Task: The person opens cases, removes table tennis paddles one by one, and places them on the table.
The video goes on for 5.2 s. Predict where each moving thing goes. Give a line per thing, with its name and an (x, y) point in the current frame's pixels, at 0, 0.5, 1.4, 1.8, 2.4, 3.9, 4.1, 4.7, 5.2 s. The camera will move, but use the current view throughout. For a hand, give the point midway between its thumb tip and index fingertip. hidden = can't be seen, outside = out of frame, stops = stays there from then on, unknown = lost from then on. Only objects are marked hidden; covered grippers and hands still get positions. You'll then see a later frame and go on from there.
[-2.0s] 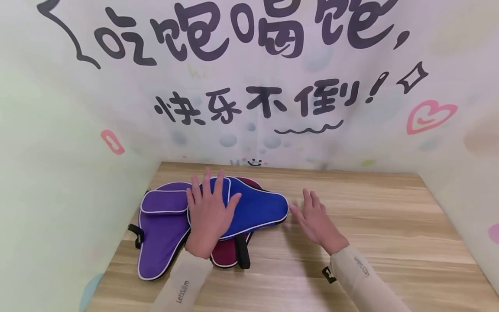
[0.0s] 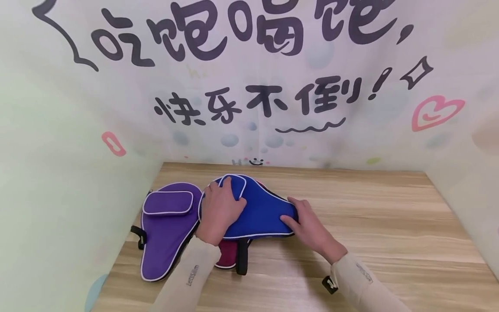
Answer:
blue paddle case with white piping: (251, 211) (273, 212) (311, 244) (311, 248) (312, 244) stops
left hand: (234, 187) (268, 179) (320, 210) (320, 216) (316, 246) (321, 268) (320, 267) (312, 255) (311, 254)
right hand: (284, 207) (299, 225) (327, 266) (323, 271) (333, 233) (272, 209) (271, 210) (274, 210) (273, 214)

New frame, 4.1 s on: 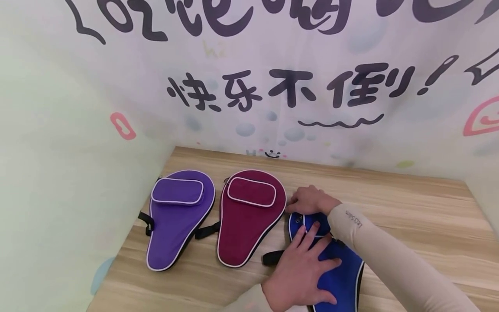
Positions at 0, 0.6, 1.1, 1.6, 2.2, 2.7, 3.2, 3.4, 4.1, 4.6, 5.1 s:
blue paddle case with white piping: (334, 260) (334, 259) (334, 260) (335, 259) (334, 254) (336, 256) (337, 256) (336, 257) (335, 254) (331, 245) (329, 238)
left hand: (338, 281) (329, 266) stops
right hand: (286, 210) (289, 211) (288, 215) (295, 207) (322, 198) (343, 202) (350, 207) (349, 208) (368, 227) (372, 245) (363, 261)

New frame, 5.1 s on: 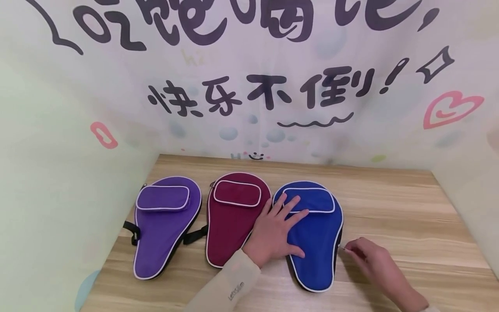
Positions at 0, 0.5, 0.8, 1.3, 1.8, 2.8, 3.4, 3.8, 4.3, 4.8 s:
blue paddle case with white piping: (312, 231) (312, 225) (312, 226) (310, 217) (310, 216) hidden (308, 215) stops
right hand: (343, 250) (333, 285) (324, 291) (303, 280) (289, 272) (330, 209) (337, 178) (334, 183) (331, 190) (330, 193)

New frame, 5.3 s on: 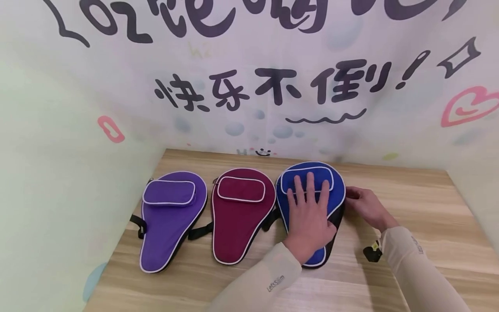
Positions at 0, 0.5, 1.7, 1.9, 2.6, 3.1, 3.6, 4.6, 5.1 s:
blue paddle case with white piping: (313, 210) (302, 213) (278, 216) hidden hidden hidden hidden hidden hidden
dark red paddle with dark handle: hidden (315, 199) (315, 199) (315, 199) (312, 199) (312, 199) (319, 196) (390, 185) (421, 197)
left hand: (330, 200) (308, 194) (256, 215) unknown
right hand: (339, 193) (337, 194) (336, 193) (337, 193) (315, 229) (311, 235) (331, 225) (400, 214) (433, 222)

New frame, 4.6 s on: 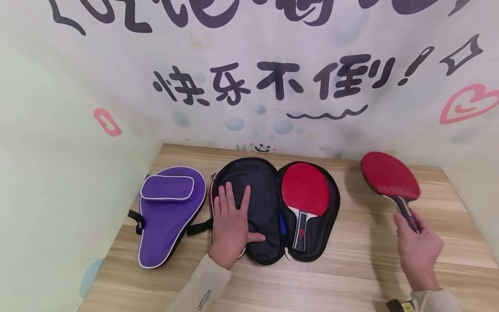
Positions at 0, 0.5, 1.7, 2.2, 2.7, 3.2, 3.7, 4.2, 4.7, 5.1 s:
dark red paddle with dark handle: (392, 182) (422, 194) (393, 192) stops
bright red paddle with striped handle: (305, 197) (305, 197) (305, 197) (305, 197) (312, 196) (321, 192) (331, 188) (397, 178) (435, 198) (431, 197)
right hand: (399, 210) (430, 218) (391, 218) (310, 225) (302, 235) (331, 218) (348, 215) (406, 209) (435, 219) (433, 217)

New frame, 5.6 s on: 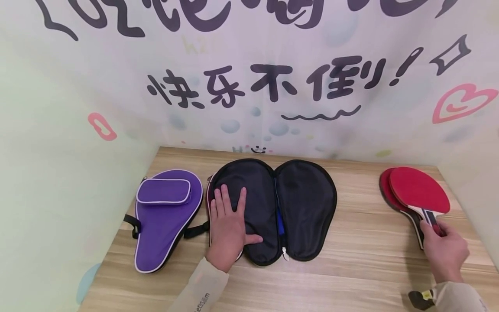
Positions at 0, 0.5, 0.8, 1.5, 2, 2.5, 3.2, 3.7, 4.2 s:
blue paddle case with white piping: hidden hidden hidden hidden (275, 211) (274, 211) (295, 211) (306, 209) (305, 210)
right hand: (428, 219) (424, 226) (433, 223) (409, 197) (338, 185) (332, 187) (339, 183) (342, 183) (333, 186)

